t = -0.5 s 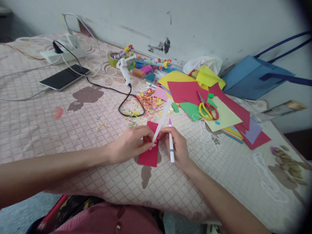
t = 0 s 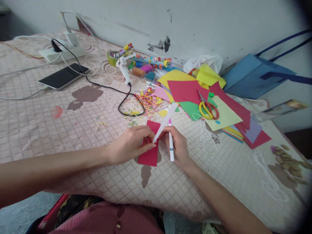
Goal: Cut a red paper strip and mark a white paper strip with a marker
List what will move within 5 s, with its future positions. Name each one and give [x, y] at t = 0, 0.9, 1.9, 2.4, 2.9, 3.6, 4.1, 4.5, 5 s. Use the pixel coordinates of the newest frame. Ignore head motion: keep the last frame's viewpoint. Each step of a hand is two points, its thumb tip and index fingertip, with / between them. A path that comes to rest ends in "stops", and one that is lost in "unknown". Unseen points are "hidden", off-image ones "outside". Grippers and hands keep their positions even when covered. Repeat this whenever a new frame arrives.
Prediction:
white marker with pink tip: [171, 141] [183, 135] [172, 137] [170, 137] [169, 133] [160, 126] [158, 125] [165, 131] [173, 145]
right hand: [166, 135]/[160, 134] [170, 132]/[163, 136] [159, 144]/[159, 145] [158, 145]/[157, 146] [156, 143]/[156, 144] [150, 143]/[152, 141] [149, 143]/[151, 141] [156, 143]/[156, 144] [158, 149]/[158, 149]

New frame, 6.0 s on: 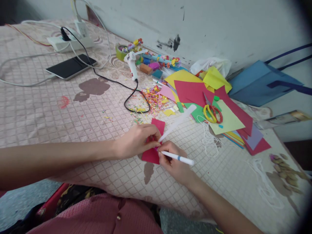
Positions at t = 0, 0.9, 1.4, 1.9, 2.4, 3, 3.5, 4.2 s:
white marker with pink tip: [175, 157] [170, 164] [177, 150] [176, 137] [168, 127] [159, 122] [161, 122] [173, 132]
right hand: [161, 153]/[160, 155] [157, 156]/[155, 156] [162, 150]/[161, 152] [161, 143]/[161, 144] [157, 140]/[158, 140] [154, 142]/[151, 141] [154, 141]/[153, 140] [161, 143]/[162, 144]

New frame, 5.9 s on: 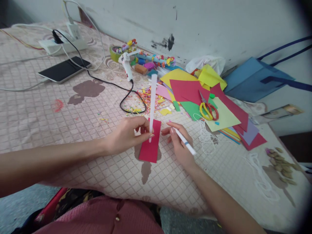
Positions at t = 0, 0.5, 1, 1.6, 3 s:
white paper strip: [153, 107] [142, 105] [142, 115] [157, 120] [161, 128]
white marker with pink tip: [183, 138] [182, 139] [181, 148] [175, 151] [174, 151]
left hand: [151, 133]/[147, 134] [146, 135]/[142, 137] [145, 143]/[143, 144] [152, 145]/[151, 146] [152, 148]/[153, 149]
right hand: [172, 130]/[167, 125] [172, 130]/[167, 123] [171, 138]/[165, 130] [166, 142]/[159, 134] [165, 142]/[158, 134]

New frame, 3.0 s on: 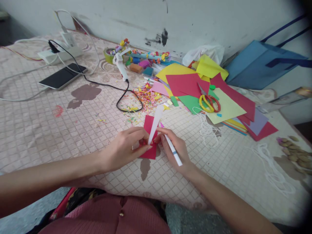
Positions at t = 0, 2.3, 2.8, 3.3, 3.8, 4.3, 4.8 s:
white paper strip: [156, 124] [146, 128] [144, 129] [144, 129] [144, 129] [132, 116] [141, 123]
white marker with pink tip: [172, 146] [169, 138] [180, 135] [181, 132] [173, 137] stops
left hand: [148, 145]/[149, 145] [149, 148]/[146, 148] [149, 148]/[147, 147] [148, 147]/[146, 147] [147, 147]/[146, 147] [144, 142]/[142, 141] [146, 143]/[145, 142]
right hand: [162, 138]/[155, 131] [157, 144]/[158, 145] [167, 133]/[164, 132] [167, 131]/[164, 130] [160, 136]/[156, 135] stops

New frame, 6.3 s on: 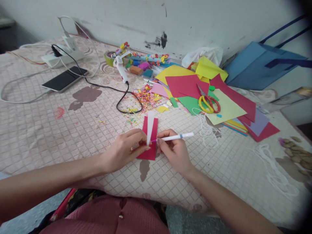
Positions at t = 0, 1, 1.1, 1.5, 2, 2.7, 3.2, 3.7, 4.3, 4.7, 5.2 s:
white paper strip: [150, 127] [150, 124] [150, 125] [145, 122] [152, 128] [153, 128] [157, 127] [160, 127] [162, 126] stops
white marker with pink tip: [173, 138] [172, 137] [172, 136] [172, 137] [172, 137] [169, 140] [168, 140] [167, 137] [163, 131] [159, 129] [155, 126]
right hand: [159, 140]/[158, 141] [158, 140]/[157, 142] [158, 140]/[157, 141] [158, 140]/[157, 141] [159, 139]/[158, 141] [155, 147]/[156, 149] [154, 146]/[156, 149] [154, 144]/[155, 146] [152, 142]/[153, 143] [149, 142]/[151, 142] [145, 145]/[148, 141]

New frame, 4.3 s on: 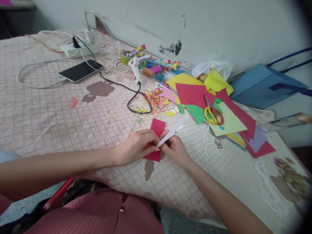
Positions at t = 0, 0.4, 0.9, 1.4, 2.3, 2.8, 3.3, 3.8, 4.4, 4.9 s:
white marker with pink tip: [171, 135] [167, 132] [165, 129] [173, 138] [176, 160] [167, 174] [162, 178] [176, 159] [176, 140] [169, 131]
right hand: [159, 143]/[160, 145] [157, 143]/[158, 144] [153, 146]/[156, 143] [160, 146]/[160, 147] [160, 157]/[159, 158] [157, 163]/[153, 162] [156, 163]/[150, 162] [161, 157]/[160, 158] [161, 146]/[161, 147] [158, 145]/[160, 144]

